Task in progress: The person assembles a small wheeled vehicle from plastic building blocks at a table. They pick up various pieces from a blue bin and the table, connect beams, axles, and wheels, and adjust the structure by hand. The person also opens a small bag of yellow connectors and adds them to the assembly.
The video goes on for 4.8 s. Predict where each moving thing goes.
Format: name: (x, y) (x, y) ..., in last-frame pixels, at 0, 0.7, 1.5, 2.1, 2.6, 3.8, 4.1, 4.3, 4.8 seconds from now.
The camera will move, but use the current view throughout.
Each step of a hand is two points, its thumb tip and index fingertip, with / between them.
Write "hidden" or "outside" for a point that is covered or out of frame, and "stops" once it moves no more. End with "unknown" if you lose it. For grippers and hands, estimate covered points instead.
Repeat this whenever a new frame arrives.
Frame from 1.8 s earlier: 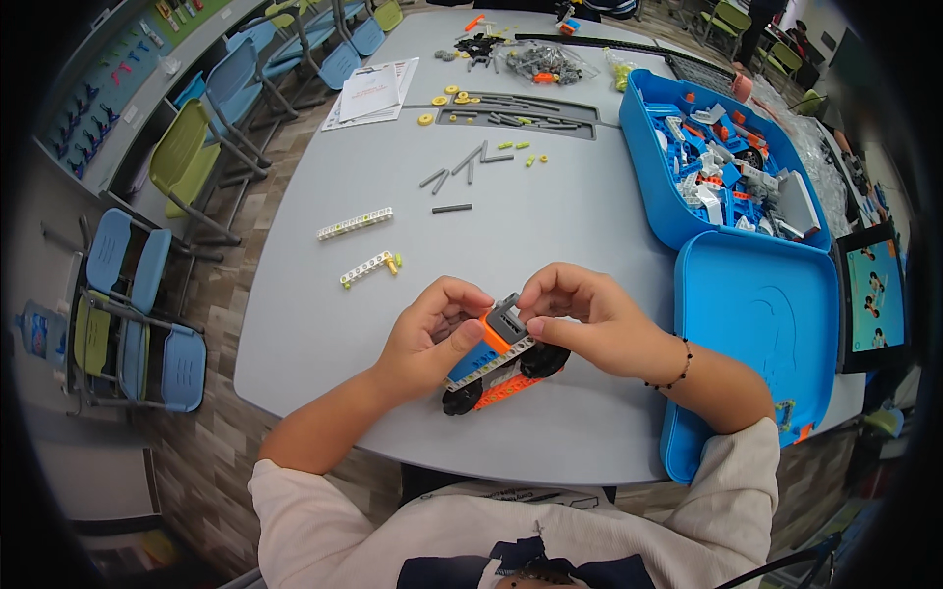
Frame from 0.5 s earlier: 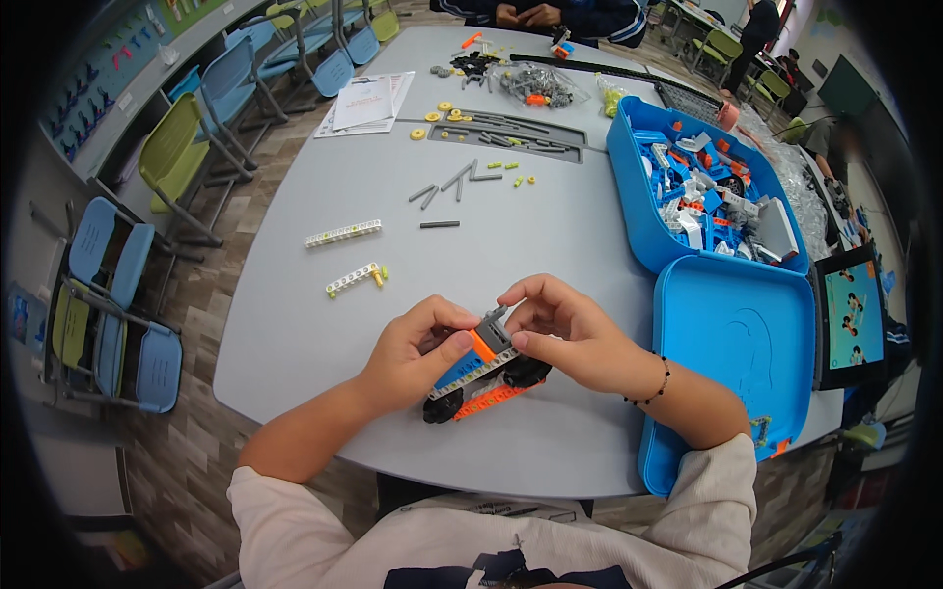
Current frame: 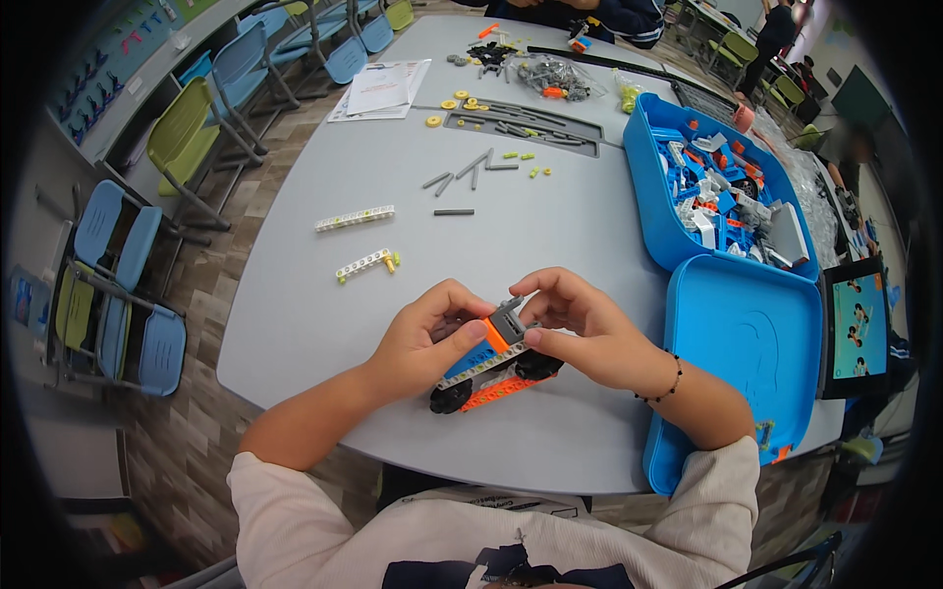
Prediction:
left hand: (480, 329)/(489, 312) (494, 352)/(492, 312) (495, 366)/(492, 329) (495, 366)/(503, 338) (494, 364)/(502, 342) (477, 365)/(483, 339) (476, 361)/(478, 333) (473, 352)/(475, 338) (472, 350)/(474, 325)
right hand: (528, 337)/(513, 294) (534, 343)/(520, 306) (516, 366)/(509, 334) (525, 364)/(515, 333) (522, 369)/(513, 334) (569, 124)/(574, 119) (595, 106)/(617, 101) (597, 114)/(612, 111) (599, 109)/(627, 94)

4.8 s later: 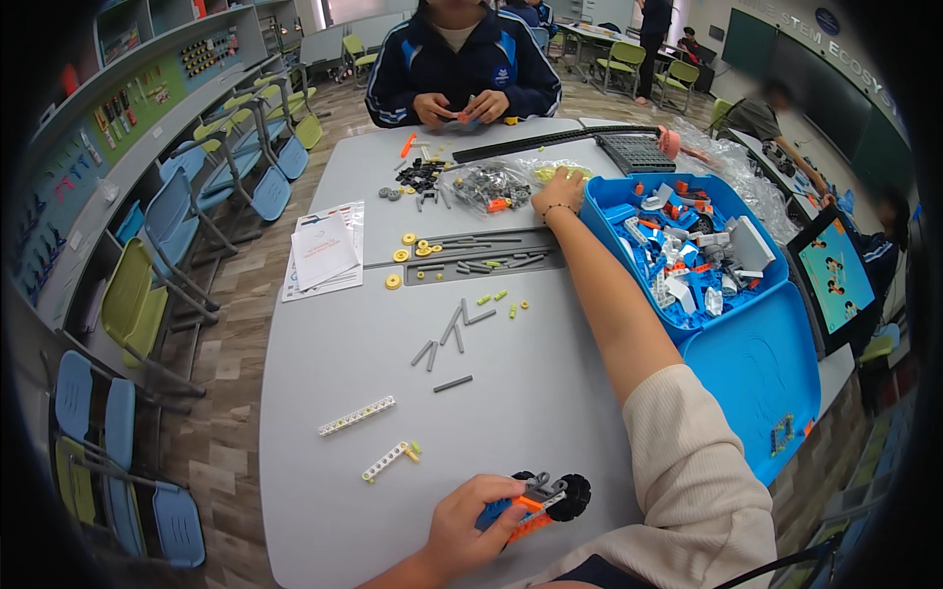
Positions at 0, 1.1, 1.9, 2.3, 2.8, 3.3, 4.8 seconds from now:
wheeled building-block vehicle: (530, 504) (455, 448) (453, 458) (448, 464) (464, 463) (488, 466) hidden
clear bag of yellow-green connectors: (560, 171) (559, 173) (559, 166) (562, 163) (556, 139) (578, 85) (732, 508)
left hand: (521, 506)/(516, 488) (402, 432)/(405, 417) (409, 440)/(409, 424) (409, 440)/(411, 428) (431, 441)/(433, 427) (462, 435)/(470, 426) (648, 510)/(683, 461)
right hand: (538, 197)/(559, 170) (550, 186)/(573, 169) (555, 180)/(576, 175) (555, 176)/(572, 173) (546, 161)/(564, 155) (588, 132)/(573, 112) (703, 461)/(696, 426)

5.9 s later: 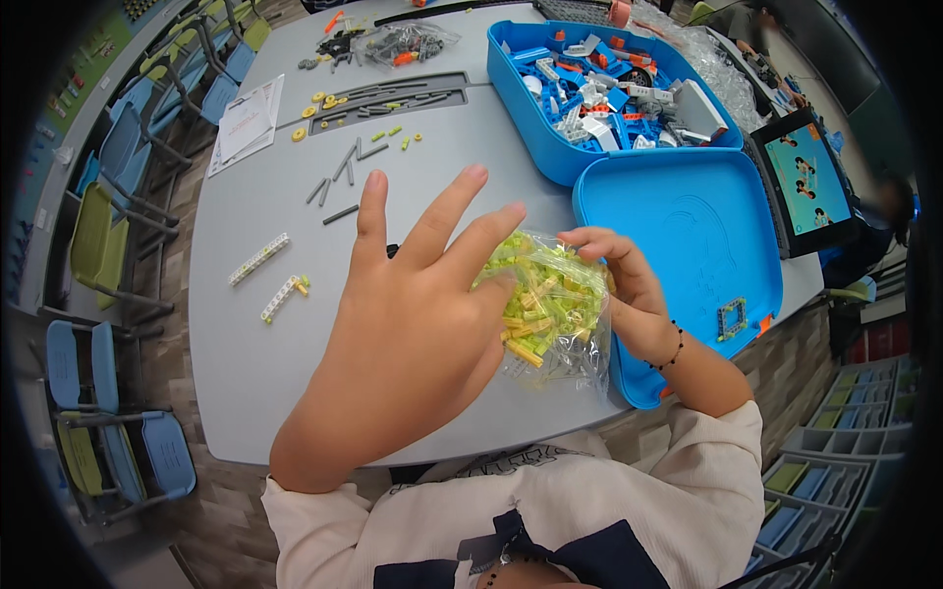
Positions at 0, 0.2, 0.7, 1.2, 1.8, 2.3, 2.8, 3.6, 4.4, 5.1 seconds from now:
clear bag of yellow-green connectors: (548, 302) (542, 301) (533, 288) (533, 286) (539, 268) (548, 240) (558, 234) (556, 261) (561, 269) (568, 286)
small lime-green connector pin: hidden hidden hidden hidden hidden (450, 185) (453, 165) hidden hidden hidden
left hand: (478, 321)/(490, 307) (469, 319)/(482, 306) (470, 312)/(471, 310) (482, 305)/(479, 304) (465, 266)/(461, 265) (435, 181)/(444, 188) (435, 167)/(443, 169) (502, 263)/(505, 254) (502, 295)/(521, 264) (545, 376)/(574, 320)
right hand: (594, 299)/(577, 252) (590, 296)/(572, 253) (584, 290)/(569, 248) (576, 285)/(563, 247) (586, 268)/(568, 226) (596, 259)/(578, 211) (604, 245)/(580, 206) (593, 265)/(573, 220) (603, 277)/(582, 225) (609, 278)/(577, 229)

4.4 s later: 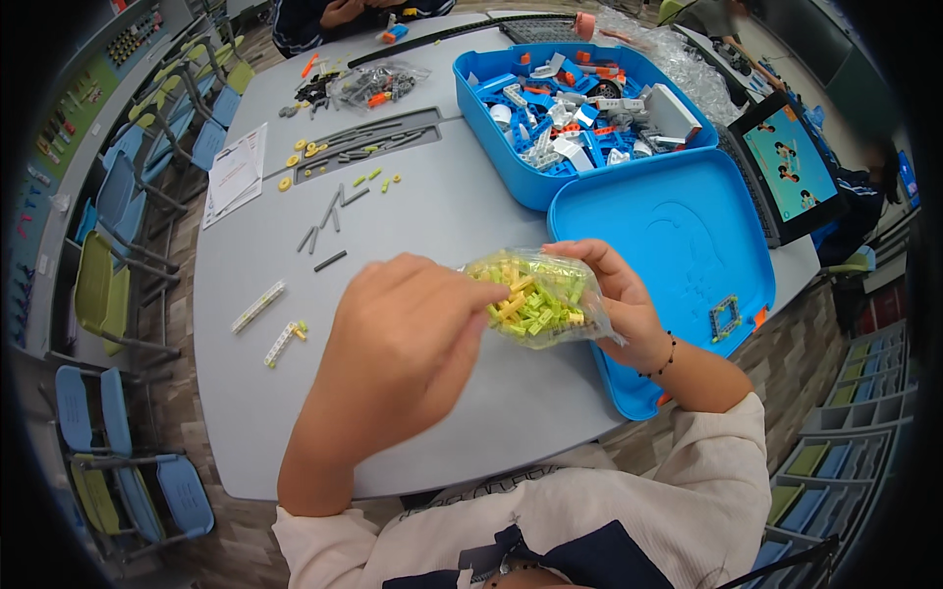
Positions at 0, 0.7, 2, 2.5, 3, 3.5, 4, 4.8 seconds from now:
clear bag of yellow-green connectors: (533, 297) (544, 313) (549, 320) (544, 315) (531, 326) (532, 330) (548, 330) (555, 321)
left hand: (476, 330)/(489, 300) (530, 400)/(550, 345) (531, 396)/(551, 358) (534, 380)/(547, 339) (518, 363)/(527, 326) (523, 367)/(539, 340) (509, 376)/(519, 339) (514, 353)/(526, 339)
right hand: (579, 299)/(556, 250) (584, 300)/(551, 255) (583, 300)/(545, 285) (588, 301)/(554, 286) (577, 314)/(549, 306) (578, 317)/(550, 305) (576, 312)/(549, 302) (582, 303)/(558, 300)

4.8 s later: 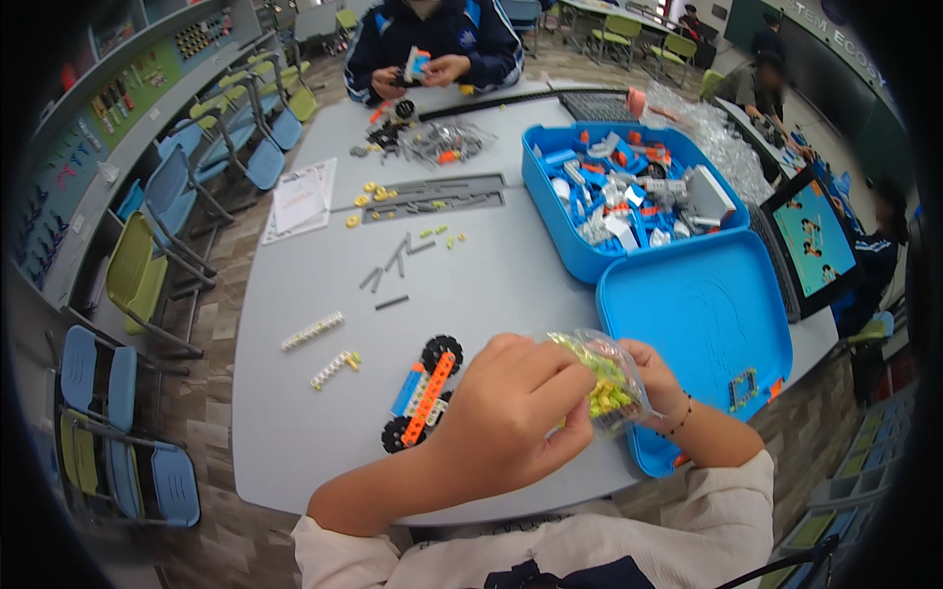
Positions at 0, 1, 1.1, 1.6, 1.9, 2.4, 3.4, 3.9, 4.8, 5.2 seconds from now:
clear bag of yellow-green connectors: (598, 378) (582, 374) (580, 369) (594, 392) (590, 396) (588, 396) (504, 129) (501, 120) (497, 141) (497, 141)
small lime-green connector pin: hidden hidden hidden hidden hidden hidden (357, 368) (377, 386) (391, 404) (485, 474)
left hand: (565, 402)/(579, 389) (473, 369)/(494, 373) (478, 385)/(502, 393) (548, 391)/(566, 368) (554, 391)/(565, 371) (552, 396)/(548, 387) (353, 371)/(354, 370) (368, 387)/(369, 387) (387, 412)/(388, 405) (473, 476)/(474, 466)
right hand: (620, 367)/(599, 362) (629, 356)/(600, 338) (627, 354)/(600, 338) (628, 369)/(606, 359) (624, 375)/(603, 366) (621, 373)/(595, 362) (529, 130)/(523, 120) (520, 131)/(521, 123) (451, 415)/(418, 396) (504, 467)/(497, 466)

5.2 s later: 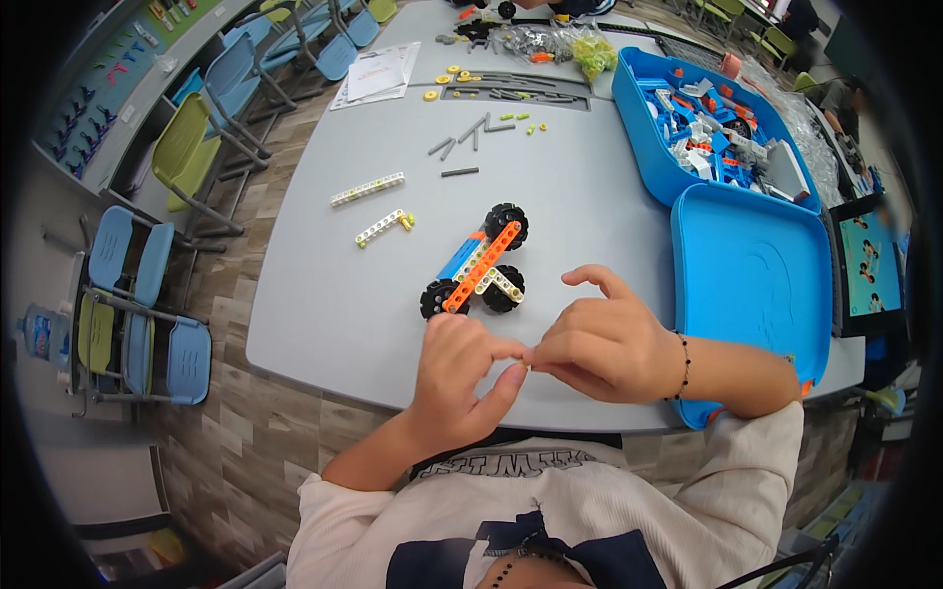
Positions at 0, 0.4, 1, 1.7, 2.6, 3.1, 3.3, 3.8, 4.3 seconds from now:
wheeled building-block vehicle: (477, 265) (478, 264) (463, 240) (483, 257) (497, 314) (491, 321) (488, 316) (501, 323) (514, 330)
small lime-green connector pin: (526, 364) (541, 321) (562, 275) (594, 221) (570, 231) (559, 236) hidden hidden hidden
left hand: (511, 365)/(516, 351) (461, 319)/(447, 270) (432, 254)/(435, 246) (455, 276)/(430, 282) (478, 227)/(488, 229) (485, 276)/(477, 274) (488, 271)/(480, 271) (506, 277)/(499, 270) (466, 247)/(472, 257)
right hand: (547, 362)/(542, 356) (553, 327)/(551, 316) (567, 277)/(563, 273) (606, 219)/(592, 224) (545, 228)/(535, 231) (562, 242)/(554, 240) (563, 251)/(560, 248) (543, 276)/(549, 281) (551, 267)/(561, 275)

